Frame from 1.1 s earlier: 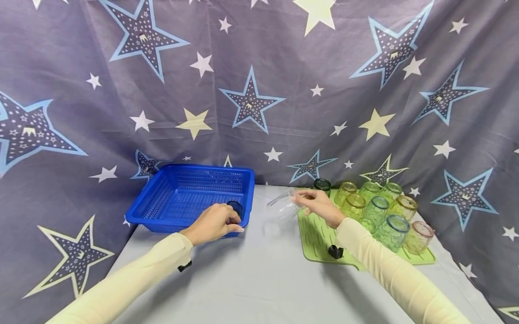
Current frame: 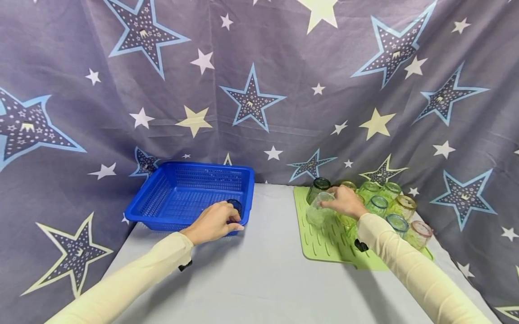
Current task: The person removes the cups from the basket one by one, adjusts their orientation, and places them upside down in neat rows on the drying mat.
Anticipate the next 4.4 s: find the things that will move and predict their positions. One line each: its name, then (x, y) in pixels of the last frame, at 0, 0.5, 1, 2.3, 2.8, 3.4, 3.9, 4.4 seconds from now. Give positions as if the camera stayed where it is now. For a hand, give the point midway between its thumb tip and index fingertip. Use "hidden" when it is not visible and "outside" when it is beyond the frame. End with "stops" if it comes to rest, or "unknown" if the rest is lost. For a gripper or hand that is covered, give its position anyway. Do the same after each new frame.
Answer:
left hand: (236, 224) (235, 224) (236, 225) (233, 224) (233, 224) (220, 213) (212, 214) (205, 206)
right hand: (315, 197) (318, 198) (318, 196) (259, 216) (239, 223) stops

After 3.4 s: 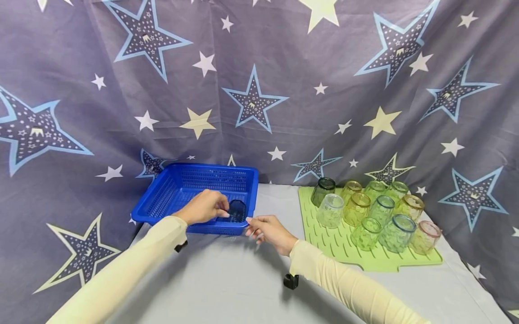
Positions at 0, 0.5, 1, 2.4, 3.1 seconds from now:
dark smoky glass cup: (237, 212) (234, 212) (227, 211) (228, 200) hidden
left hand: (224, 213) (215, 215) (209, 207) (207, 198) unknown

